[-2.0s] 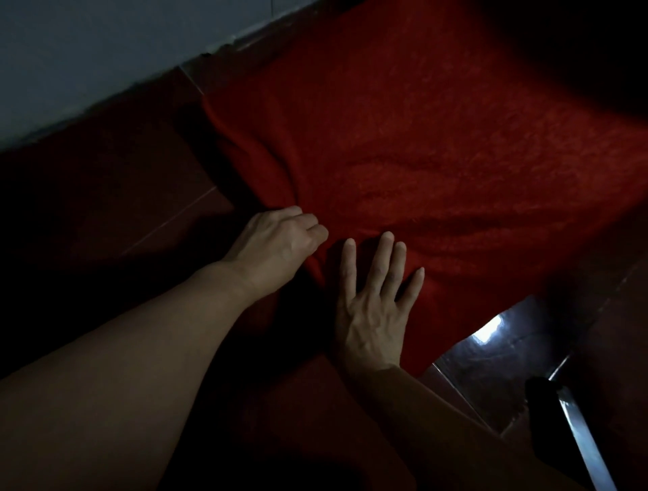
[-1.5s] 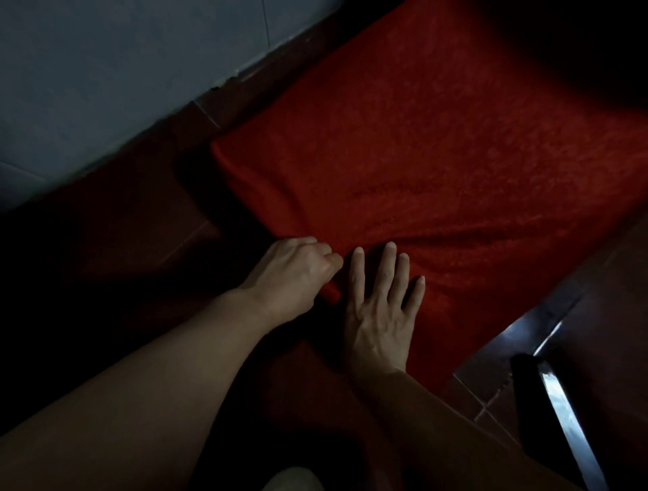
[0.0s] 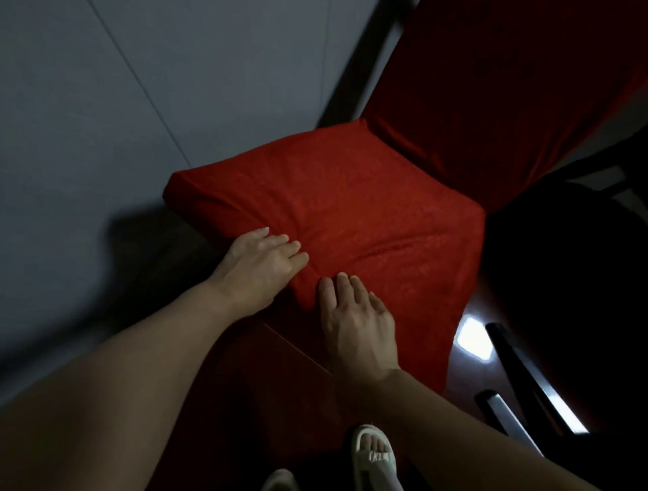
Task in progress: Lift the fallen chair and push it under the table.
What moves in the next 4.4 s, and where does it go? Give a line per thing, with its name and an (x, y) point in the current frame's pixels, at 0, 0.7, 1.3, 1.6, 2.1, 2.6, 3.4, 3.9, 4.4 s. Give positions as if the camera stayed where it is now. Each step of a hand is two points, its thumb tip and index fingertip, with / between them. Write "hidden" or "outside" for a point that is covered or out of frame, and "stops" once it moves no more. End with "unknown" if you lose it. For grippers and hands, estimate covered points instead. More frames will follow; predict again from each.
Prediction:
red fabric-covered dining chair: (415, 177) (382, 172) (229, 206) hidden hidden hidden hidden hidden hidden
left hand: (280, 268)/(316, 240) (160, 342)/(209, 309) outside/(7, 376) unknown
right hand: (331, 354)/(336, 298) (243, 444)/(270, 362) outside unknown

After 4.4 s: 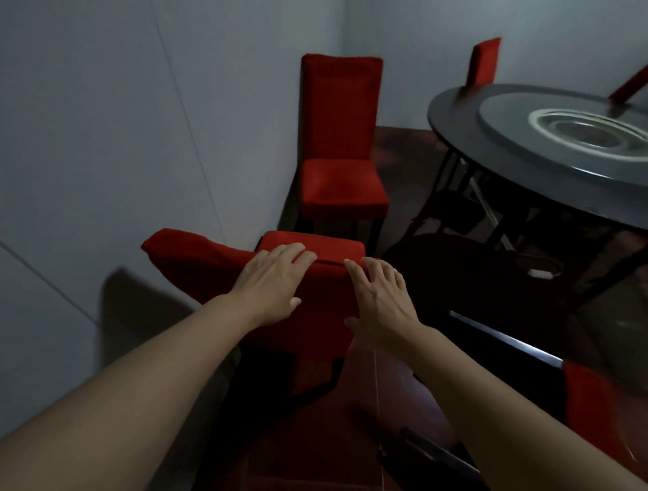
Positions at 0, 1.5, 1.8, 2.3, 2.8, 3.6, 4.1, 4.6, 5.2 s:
red fabric-covered dining chair: (309, 289) (366, 304) stops
left hand: (305, 294)/(318, 242) outside outside outside outside outside outside outside outside
right hand: (342, 313)/(346, 251) outside outside outside outside outside outside outside outside

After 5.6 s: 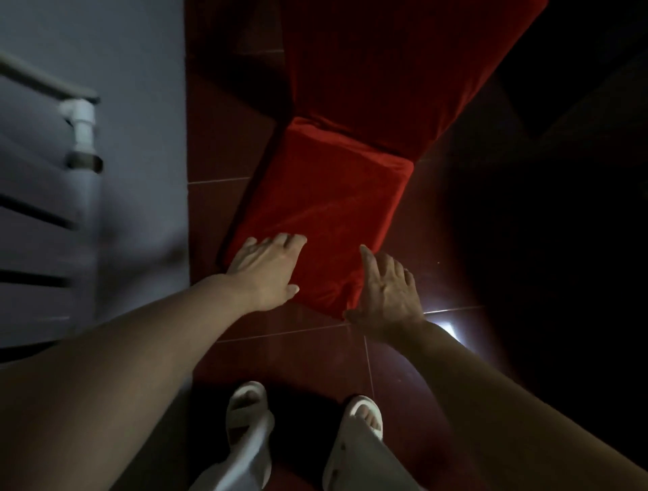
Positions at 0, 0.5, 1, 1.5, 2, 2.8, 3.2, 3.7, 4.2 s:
red fabric-covered dining chair: (354, 142) (354, 142) (331, 195) (327, 200) (324, 206) (330, 197) (347, 173) (359, 129) outside
left hand: (300, 283)/(306, 230) (295, 295)/(304, 264) (289, 291)/(301, 260) (278, 302)/(290, 276) (274, 293)/(284, 292) (278, 283)/(284, 285) (286, 286)/(297, 258) (282, 231)/(298, 224) (329, 96)/(362, 79)
right hand: (335, 308)/(364, 238) (315, 308)/(325, 266) (308, 298)/(311, 265) (306, 290)/(311, 266) (305, 294)/(315, 268) (308, 283)/(315, 268) (323, 283)/(320, 283) (346, 266)/(341, 260) (476, 94)/(454, 88)

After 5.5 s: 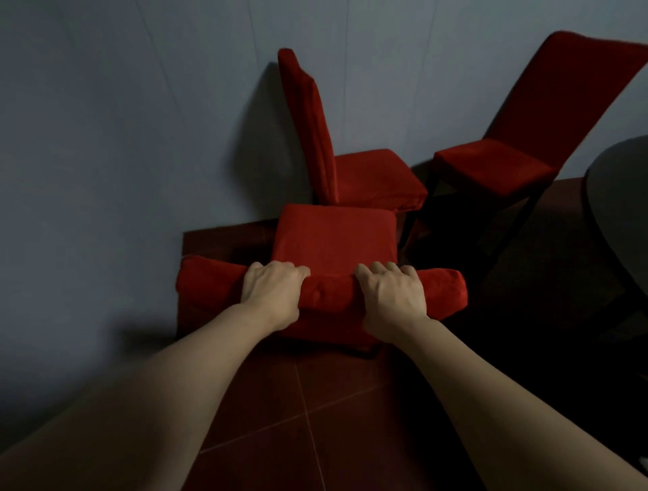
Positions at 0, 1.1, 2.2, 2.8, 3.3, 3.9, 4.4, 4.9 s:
red fabric-covered dining chair: (332, 273) (338, 192) (310, 175) (310, 175) hidden hidden hidden hidden
left hand: (291, 298)/(307, 276) (309, 210)/(324, 182) (437, 240)/(475, 187) outside unknown
right hand: (362, 304)/(356, 268) (367, 205)/(359, 178) (445, 268)/(481, 208) outside unknown

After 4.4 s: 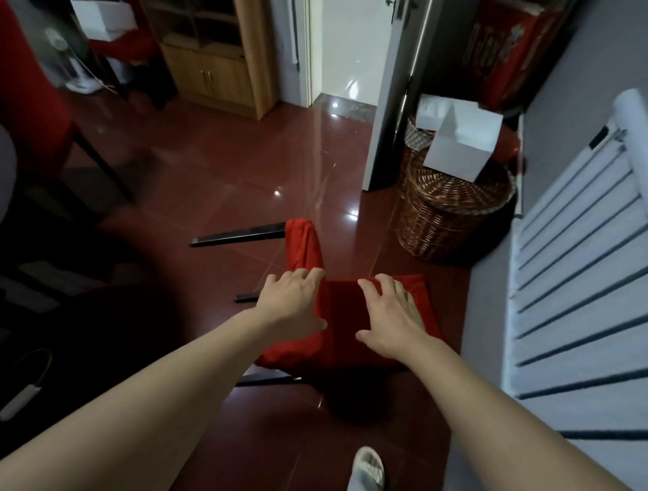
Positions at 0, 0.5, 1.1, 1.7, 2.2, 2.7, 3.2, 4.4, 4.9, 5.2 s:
red fabric-covered dining chair: (329, 324) (329, 324) (329, 324) (329, 324) (395, 296) (393, 297) (390, 300) (393, 295) (398, 293) (398, 293)
left hand: (327, 316)/(323, 263) (401, 276)/(391, 242) (429, 282)/(434, 261) (418, 313)/(429, 301) (421, 319)/(433, 305) (422, 317)/(431, 307) (420, 309)/(422, 309) (425, 307)/(433, 302) (431, 308)/(436, 303) (433, 307)/(435, 306)
right hand: (354, 329)/(361, 273) (420, 287)/(428, 251) (440, 293)/(450, 274) (431, 324)/(442, 312) (421, 323)/(438, 315) (415, 323)/(436, 321) (418, 323)/(439, 322) (430, 316)/(438, 323) (436, 318)/(439, 319) (437, 317)/(438, 320)

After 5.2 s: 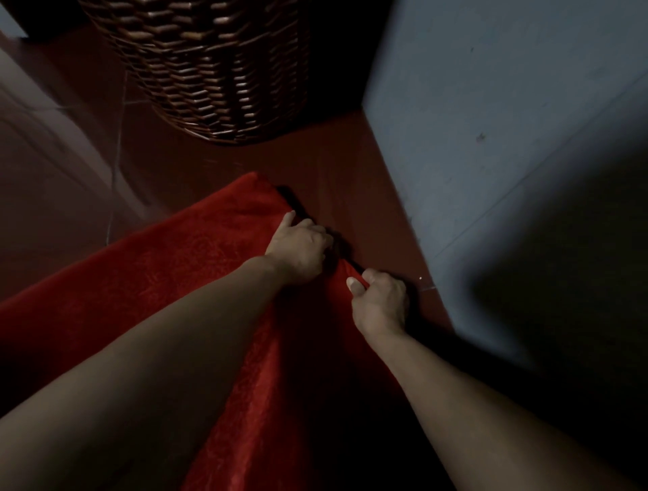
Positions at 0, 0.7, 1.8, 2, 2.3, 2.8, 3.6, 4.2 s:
red fabric-covered dining chair: (202, 273) (230, 351) hidden hidden hidden hidden hidden hidden
left hand: (327, 249)/(332, 241) (315, 235)/(326, 226) unknown
right hand: (352, 273)/(359, 277) (310, 290)/(335, 290) unknown

